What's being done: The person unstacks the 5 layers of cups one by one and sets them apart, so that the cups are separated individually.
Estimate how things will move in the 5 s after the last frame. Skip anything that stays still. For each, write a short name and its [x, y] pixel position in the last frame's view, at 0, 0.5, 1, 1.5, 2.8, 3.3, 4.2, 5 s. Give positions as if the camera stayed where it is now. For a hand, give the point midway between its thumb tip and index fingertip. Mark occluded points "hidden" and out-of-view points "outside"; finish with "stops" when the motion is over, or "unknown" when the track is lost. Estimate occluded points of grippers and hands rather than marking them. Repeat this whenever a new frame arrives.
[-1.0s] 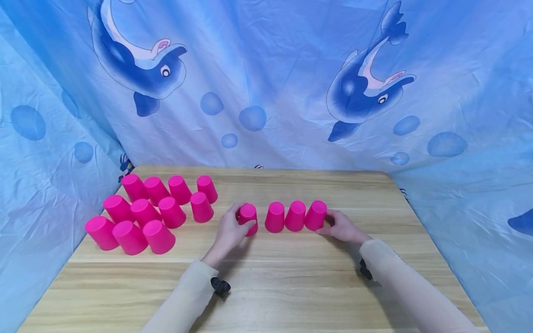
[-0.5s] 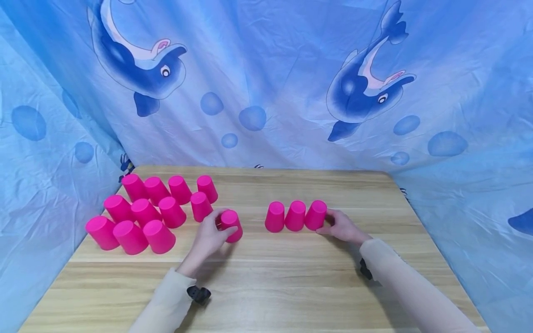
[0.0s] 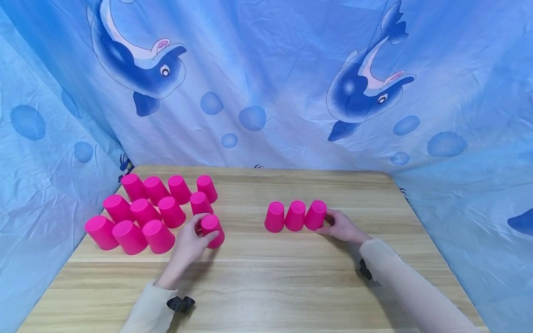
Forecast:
pink plastic cup: [212, 230] [198, 235] [191, 236] stops
pink plastic cup: [275, 216] [275, 216] [275, 216] [275, 216] [275, 217] [271, 214] [227, 192] [226, 191]
left hand: [207, 225] [191, 229] [183, 230] [185, 221] [272, 212] [268, 210] [221, 189] [219, 188]

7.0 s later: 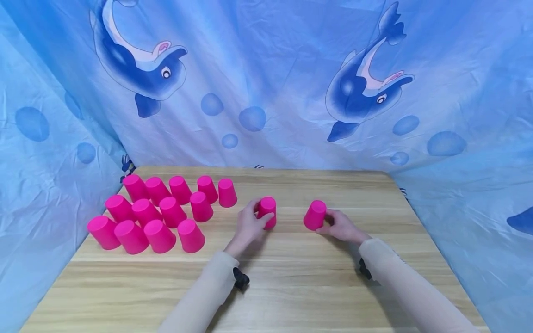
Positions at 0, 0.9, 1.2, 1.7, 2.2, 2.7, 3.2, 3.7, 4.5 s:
pink plastic cup: [267, 213] [226, 208] [222, 208] stops
pink plastic cup: [315, 215] [315, 215] [315, 215] [315, 215] [311, 215] [288, 220] [261, 227] [242, 232] [235, 233]
left hand: [263, 208] [220, 207] [215, 206] stops
right hand: [311, 224] [311, 224] [311, 225] [308, 224] [306, 222] [283, 227] [256, 235] [235, 238] [227, 239]

